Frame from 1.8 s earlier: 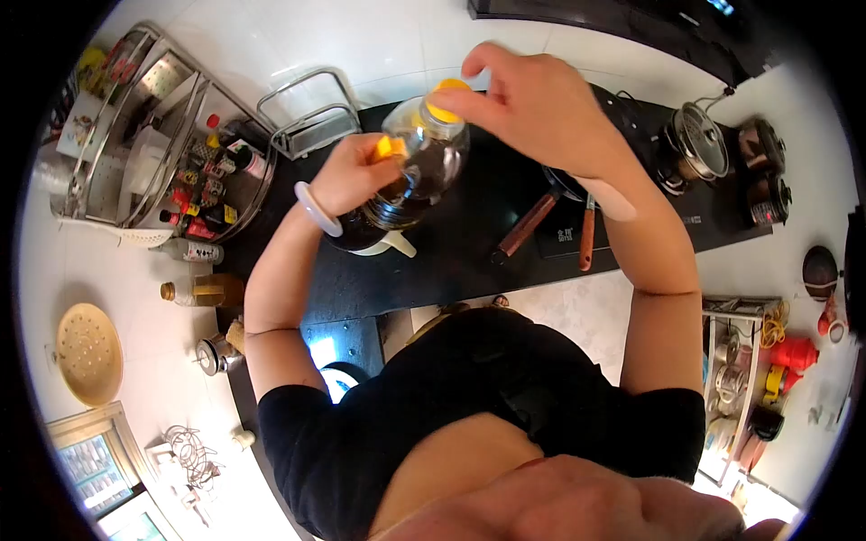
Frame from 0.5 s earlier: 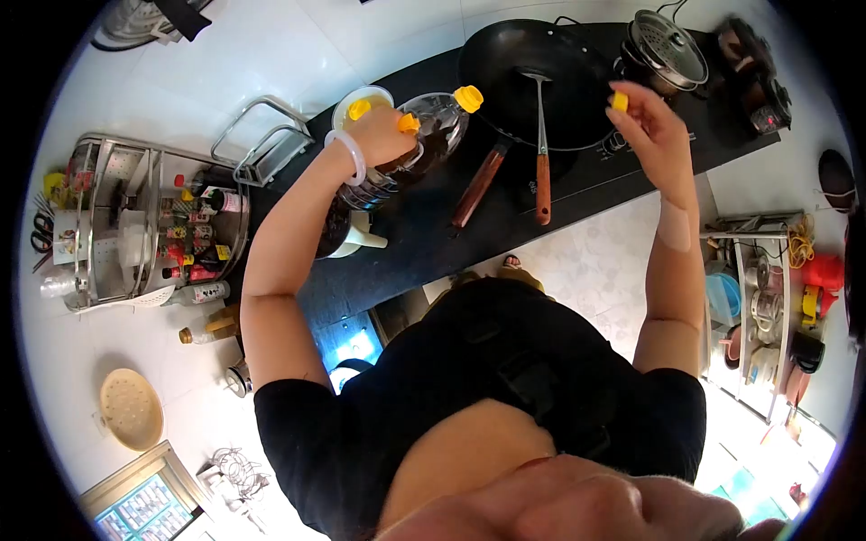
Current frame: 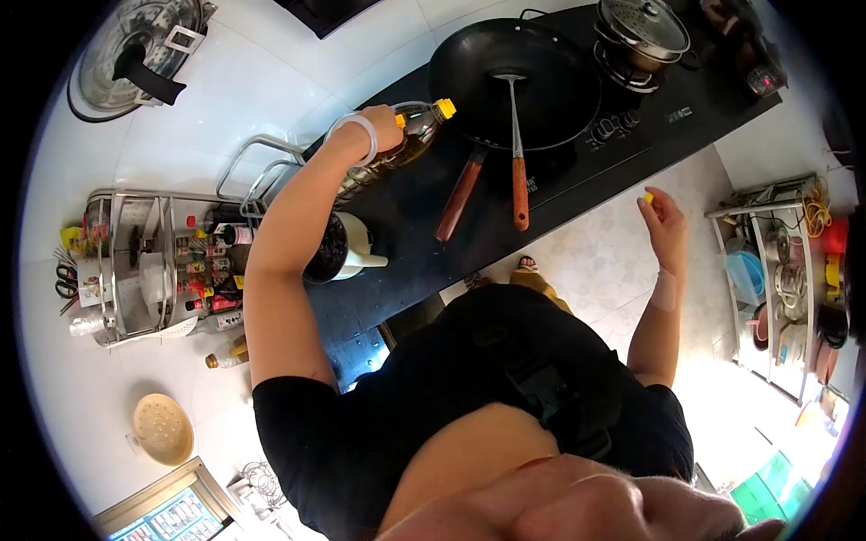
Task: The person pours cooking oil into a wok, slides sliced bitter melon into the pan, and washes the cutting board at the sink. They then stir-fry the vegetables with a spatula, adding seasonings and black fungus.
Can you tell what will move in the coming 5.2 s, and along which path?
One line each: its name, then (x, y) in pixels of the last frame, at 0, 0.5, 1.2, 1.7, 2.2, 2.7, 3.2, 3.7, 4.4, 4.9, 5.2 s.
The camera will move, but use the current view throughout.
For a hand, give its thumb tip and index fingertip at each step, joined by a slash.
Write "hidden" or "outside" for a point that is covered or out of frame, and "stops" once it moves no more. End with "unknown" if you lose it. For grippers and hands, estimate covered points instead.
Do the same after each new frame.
cooking oil bottle with yellow handle: (399, 139) (408, 136) (409, 132) (409, 130) (406, 131) (355, 159) (267, 211) (223, 263) (207, 285) (218, 264) (208, 259)
small yellow bottle cap: (648, 197) (640, 198) (631, 189) (625, 183) (481, 107) (296, 135) (185, 227) (176, 283) (185, 295) (195, 269) (185, 263)
right hand: (641, 200)/(646, 191) (633, 203)/(638, 192) (628, 196)/(632, 184) (621, 190)/(627, 175) (505, 117)/(502, 86) (370, 110)/(335, 95) (211, 194)/(208, 169) (187, 252)/(205, 228) (303, 176)/(312, 169) (348, 186)/(359, 174) (419, 161)/(429, 148)

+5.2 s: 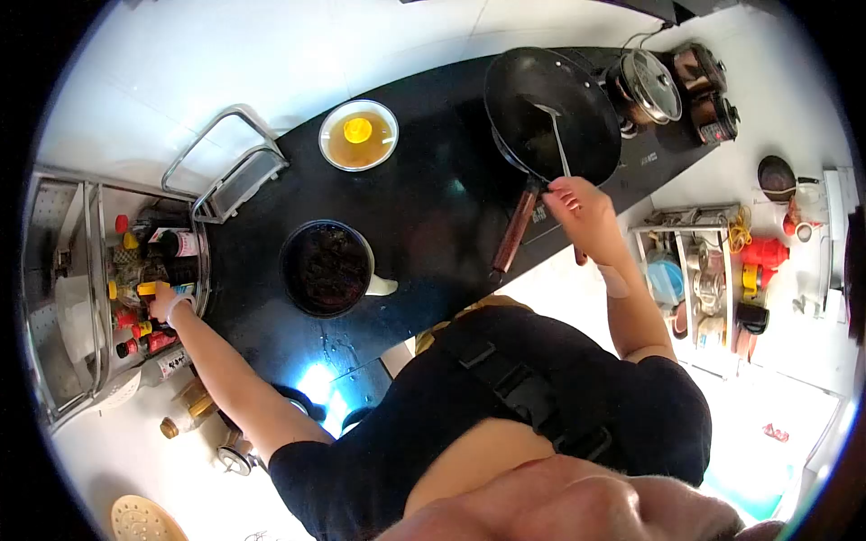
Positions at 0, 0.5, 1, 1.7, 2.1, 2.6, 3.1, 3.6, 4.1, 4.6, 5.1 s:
black wok with wooden handle: (552, 118) (551, 118) (570, 116) (562, 107) (568, 118) (539, 114) (549, 118) (539, 110) (529, 87) stops
metal spatula with wooden handle: (563, 162) (581, 180) (650, 184) (683, 203) (683, 207) (669, 215) (662, 220) (611, 200) (571, 128) stops
left hand: (160, 280)/(161, 300) (522, 223)/(524, 221) (607, 240)/(597, 237) (597, 257)/(591, 254) (610, 248)/(603, 251) (576, 284)/(568, 279) (587, 262)/(580, 259) (570, 248)/(562, 246) (488, 301)/(486, 297) (505, 298)/(504, 296) (505, 337)/(505, 336)
right hand: (550, 200)/(555, 188) (580, 235)/(592, 203) (659, 245)/(662, 218) (679, 268)/(688, 240) (677, 275)/(687, 246) (671, 287)/(679, 256) (666, 284)/(672, 256) (620, 254)/(625, 231) (617, 175)/(613, 183) (574, 112)/(576, 126) (568, 130)/(566, 147)

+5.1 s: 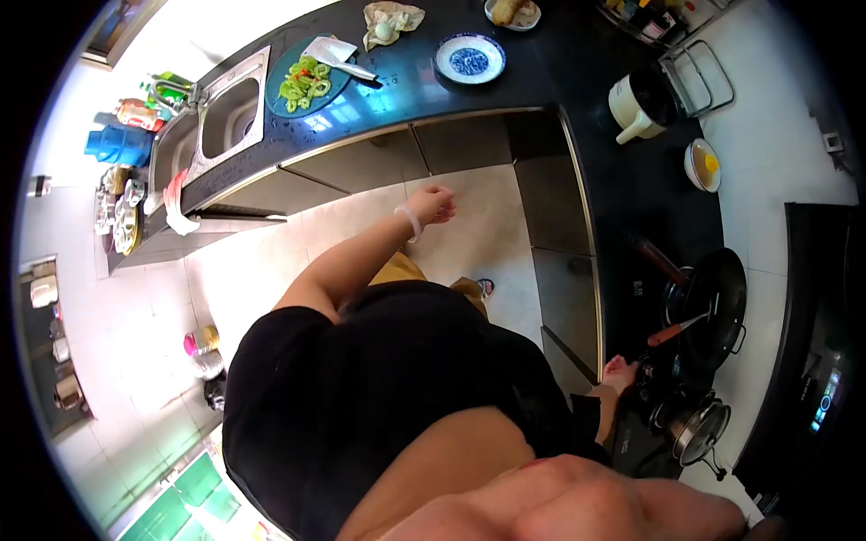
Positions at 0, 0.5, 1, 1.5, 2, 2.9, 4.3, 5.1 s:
steel cleaver: (336, 55) (336, 55) (336, 55) (336, 50) (339, 52) (344, 39) (351, 23) (317, 27)
round teal cutting board: (307, 78) (307, 78) (307, 78) (307, 78) (308, 71) (309, 64) (305, 61) (245, 79)
sliced green bitter melon: (304, 84) (304, 84) (304, 84) (304, 84) (312, 81) (316, 72) (309, 71) (245, 91)
left hand: (452, 193)/(451, 197) (299, 152)/(301, 154) (270, 175)/(273, 177) (274, 132)/(278, 132) (272, 109)/(275, 110) (283, 97)/(283, 102) (278, 98)/(277, 102) (233, 126)/(238, 116)
right hand: (638, 364)/(622, 357) (473, 249)/(466, 255) (398, 116)/(402, 117) (368, 77)/(373, 62) (362, 78)/(374, 71) (355, 70)/(368, 67) (347, 55)/(354, 54) (323, 53)/(328, 44)

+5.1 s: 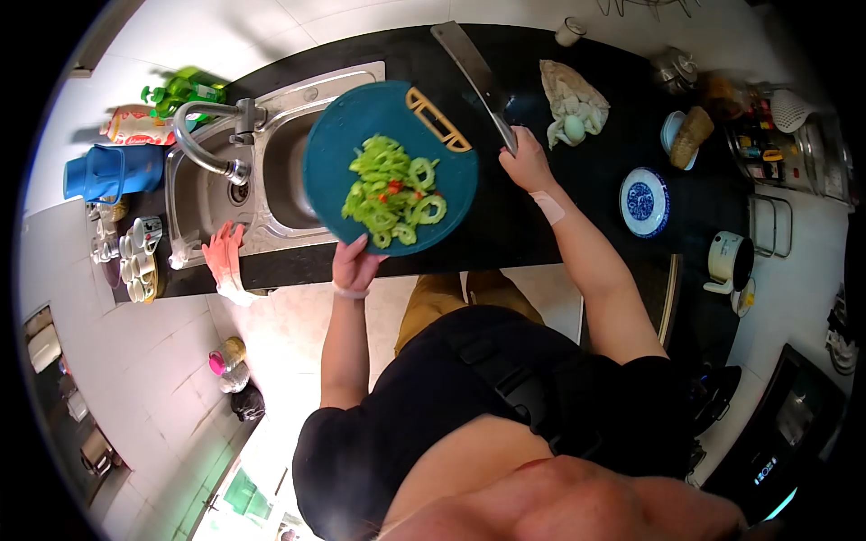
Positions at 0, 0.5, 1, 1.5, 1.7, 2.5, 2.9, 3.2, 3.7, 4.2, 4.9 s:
steel cleaver: (474, 74) (420, 127) (444, 141) (304, 122) stops
round teal cutting board: (390, 168) (344, 206) (366, 203) (384, 214) (394, 211) (407, 212) (416, 216) (432, 221) (619, 295) (726, 314) (743, 387)
sliced green bitter melon: (392, 191) (351, 226) (369, 224) (381, 230) (386, 227) (401, 227) (409, 229) (424, 235) (605, 308) (724, 324) (739, 401)
left hand: (366, 238)/(361, 210) (338, 275)/(331, 244) (344, 267)/(343, 237) (338, 261)/(345, 221) (339, 257)/(354, 218) (339, 256)/(363, 218) (346, 259)/(372, 224) (356, 263)/(384, 232) (519, 328)/(563, 303) (682, 320)/(697, 317) (715, 402)/(733, 391)
right hand: (506, 148)/(511, 133) (455, 176)/(462, 159) (494, 181)/(505, 169) (517, 289)/(531, 279) (506, 310)/(523, 300) (486, 357)/(499, 354) (479, 364)/(491, 359) (466, 374)/(486, 370) (537, 422)/(575, 439) (689, 329)/(726, 325) (739, 385)/(752, 382)

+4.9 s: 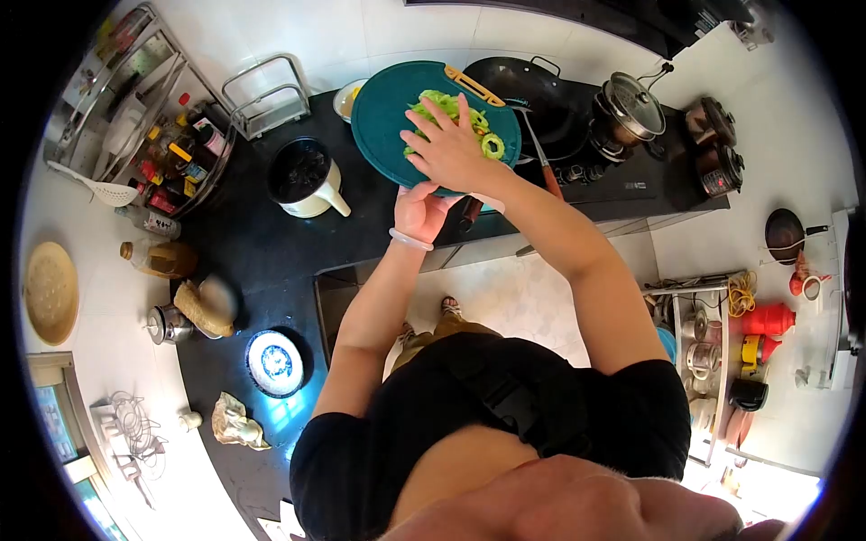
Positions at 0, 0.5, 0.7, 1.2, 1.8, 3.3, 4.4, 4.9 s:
metal spatula with wooden handle: (540, 153) (540, 153) (540, 153) (541, 156) (580, 169) (548, 152) stops
round teal cutting board: (433, 128) (455, 121) (454, 122) (415, 130) (373, 191) (436, 124) (453, 106) (449, 95)
sliced green bitter melon: (452, 124) (467, 121) (462, 122) (425, 138) (401, 163) (450, 125) (511, 113) (520, 128)
left hand: (436, 183)/(426, 155) (454, 173)/(445, 144) (450, 173)/(441, 145) (414, 179)/(402, 151) (347, 200)/(343, 173) (445, 170)/(432, 144) (464, 138)/(451, 121) (465, 130)/(450, 108)
right hand: (413, 157)/(408, 137) (439, 146)/(433, 129) (434, 146)/(428, 126) (543, 195)/(555, 167) (602, 197)/(600, 183) (428, 146)/(421, 128) (470, 121)/(459, 116) (496, 104)/(502, 98)

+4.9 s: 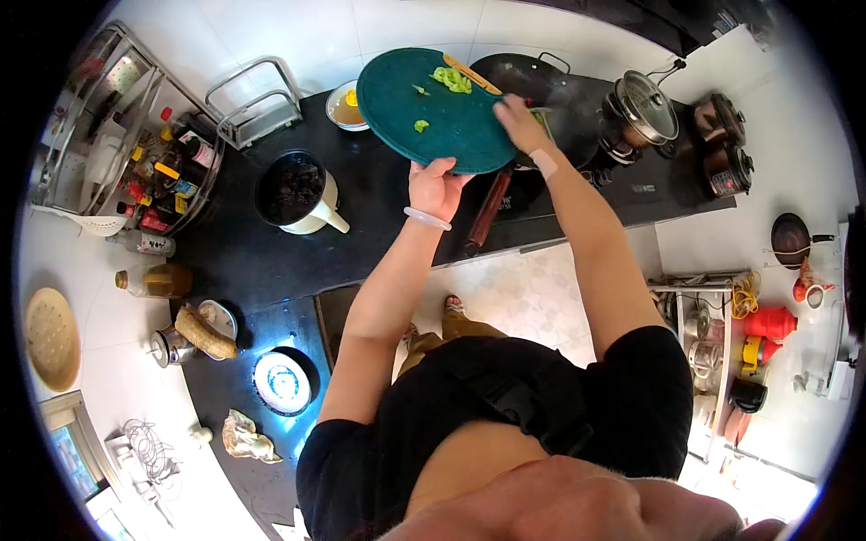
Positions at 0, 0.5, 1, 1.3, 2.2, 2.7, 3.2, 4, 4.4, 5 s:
round teal cutting board: (436, 111) (444, 122) (408, 107) (419, 117) (299, 328) (326, 539) outside outside outside outside
left hand: (456, 160)/(438, 127) (460, 174)/(446, 144) (429, 157)/(413, 131) (442, 173)/(426, 145) (318, 384)/(299, 360) outside outside outside outside outside
right hand: (497, 108)/(505, 96) (431, 105)/(420, 88) (517, 89)/(519, 91) (414, 87)/(411, 77) (331, 183)/(323, 200) (315, 527)/(313, 526) outside outside outside outside

